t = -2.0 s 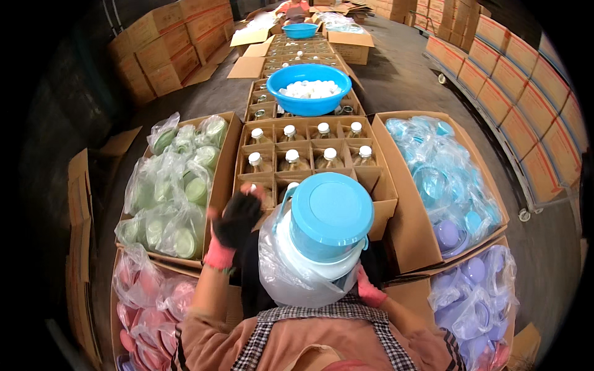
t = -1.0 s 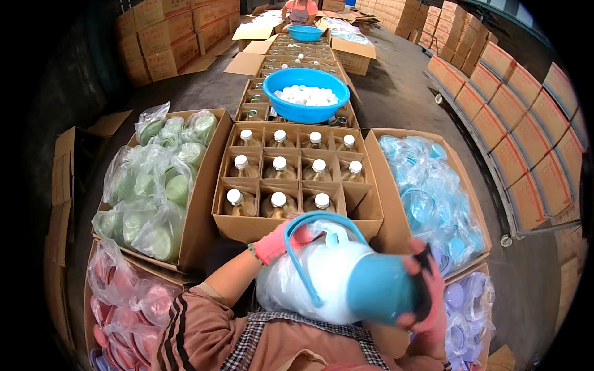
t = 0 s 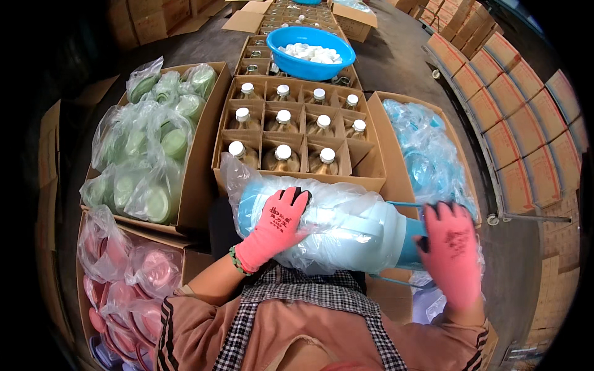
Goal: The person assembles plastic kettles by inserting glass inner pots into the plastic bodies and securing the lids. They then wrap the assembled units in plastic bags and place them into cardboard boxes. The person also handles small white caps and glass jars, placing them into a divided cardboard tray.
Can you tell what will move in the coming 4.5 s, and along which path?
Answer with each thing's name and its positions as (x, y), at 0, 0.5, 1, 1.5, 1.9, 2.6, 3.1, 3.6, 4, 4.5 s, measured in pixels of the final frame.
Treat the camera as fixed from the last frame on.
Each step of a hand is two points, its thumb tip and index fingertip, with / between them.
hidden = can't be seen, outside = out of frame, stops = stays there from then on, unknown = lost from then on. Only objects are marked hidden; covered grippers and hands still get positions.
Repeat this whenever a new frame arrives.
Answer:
light blue plastic kettle body: (334, 229) (376, 217) (283, 217) (303, 217) (301, 216) (300, 209) stops
round blue kettle base with black center: (249, 209) (303, 181) (284, 160) (312, 157) (308, 157) (309, 127) (259, 131) (245, 134) (221, 157) (178, 148)
clear plastic bag: (297, 221) (261, 205) (266, 250) (283, 253) stops
silvery glass inner pot: (325, 162) (325, 162) (325, 162) hidden hidden hidden (331, 158) (329, 155) (381, 105) (264, 84)
left hand: (313, 228)/(311, 195) (247, 217)/(249, 203) (272, 271)/(273, 259) (312, 188)/(305, 156) (309, 198)/(301, 154) (291, 172)/(269, 141) (236, 143)/(242, 136) (228, 150)/(229, 140) (223, 148)/(236, 138) (215, 118)/(225, 113)
right hand: (400, 251)/(411, 213) (433, 203)/(439, 180) (291, 263)/(296, 248) (350, 149)/(342, 142) (345, 153)/(339, 140) (323, 134)/(313, 118) (327, 158)/(340, 145) (326, 164)/(338, 149) (437, 98)/(443, 94) (319, 164)/(339, 120)

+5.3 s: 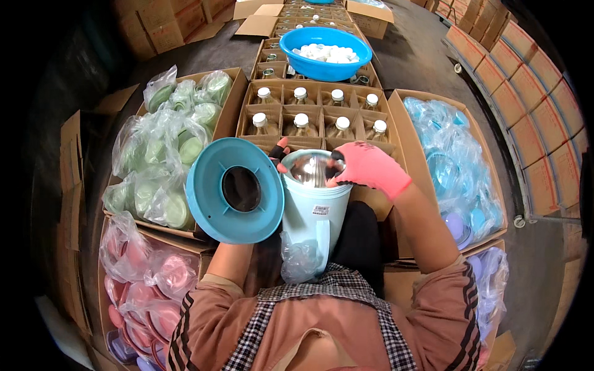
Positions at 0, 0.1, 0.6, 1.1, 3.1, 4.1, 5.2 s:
light blue plastic kettle body: (314, 215) (320, 218) (326, 217) (326, 217) (318, 227) (303, 228) (301, 228)
round blue kettle base with black center: (237, 190) (242, 190) (322, 149) (320, 184) (324, 182) (330, 198) (331, 202)
silvery glass inner pot: (314, 171) (319, 184) (321, 189) hidden hidden hidden hidden
left hand: (247, 158)/(275, 156) (242, 157)/(270, 152) (272, 151)/(291, 124) (296, 228)/(296, 162) (291, 173)/(288, 156) (291, 169)/(315, 167) (293, 174)/(316, 169)
right hand: (333, 189)/(339, 168) (331, 195)/(332, 174) (368, 122)/(342, 125) (363, 197)/(350, 159) (369, 158)/(351, 161) (327, 198)/(334, 194) (326, 205)/(331, 200)

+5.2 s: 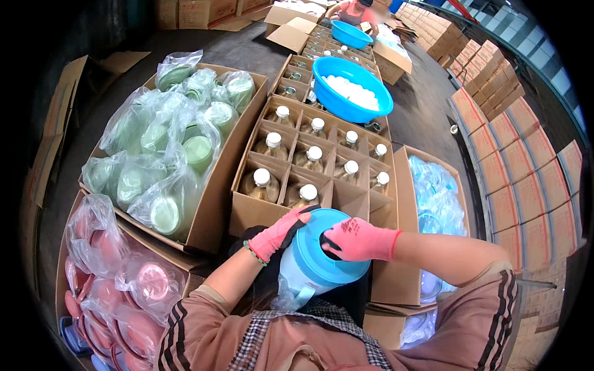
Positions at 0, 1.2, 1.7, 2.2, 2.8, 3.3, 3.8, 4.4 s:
light blue plastic kettle body: (306, 269) (324, 296) (324, 298) (324, 298) (324, 298) (324, 298) (344, 271) (353, 253)
round blue kettle base with black center: (331, 245) (356, 262) (331, 260) (331, 260) (331, 260) (331, 260) (342, 188) (389, 191)
clear plastic bag: (283, 297) (169, 92) (325, 195) (343, 183) (354, 171) (291, 224) (301, 200) (337, 223)
left hand: (310, 216)/(325, 211) (143, 173)/(133, 156) (302, 273)/(308, 273) (249, 132)/(250, 132) (288, 161)/(292, 150) (286, 326)/(288, 318) (273, 262)/(281, 252) (235, 236)/(231, 211)
right hand: (332, 250)/(336, 245) (352, 312)/(352, 288) (382, 217)/(368, 197) (374, 276)/(368, 263) (378, 232)/(378, 223) (353, 270)/(351, 259) (334, 263)/(334, 247) (308, 320)/(309, 305)

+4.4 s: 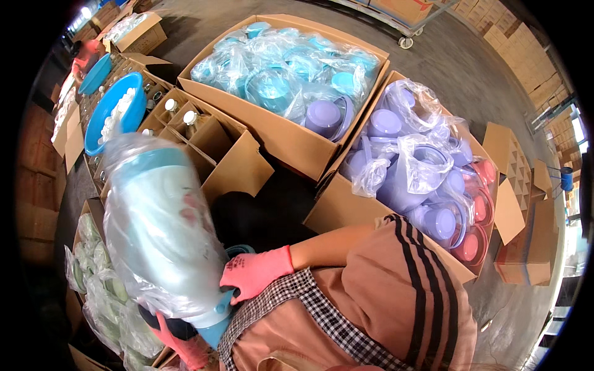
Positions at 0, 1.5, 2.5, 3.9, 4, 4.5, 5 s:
light blue plastic kettle body: (172, 243) (222, 258) (450, 155) (404, 152) (398, 148) (437, 153) (403, 195)
round blue kettle base with black center: (148, 162) (222, 157) (454, 203) (440, 201) (437, 198) hidden hidden
clear plastic bag: (162, 227) (193, 236) (446, 158) (383, 154) (381, 151) (439, 167) (401, 197)
purple kettle in a plastic bag: (408, 184) (408, 184) (408, 184) (426, 148) (442, 145) (501, 195) (507, 193)
left hand: (155, 310)/(145, 299) (125, 350)/(99, 340) (415, 82)/(433, 86) (287, 29)/(316, 5) (296, 21)/outside (449, 107)/(456, 91) (396, 191)/(400, 175)
right hand: (236, 301)/(230, 287) (223, 256)/(209, 228) (446, 198)/(440, 199) (408, 180)/(403, 176) (431, 187)/(428, 185) (486, 220)/(488, 214) (492, 218)/(496, 214)

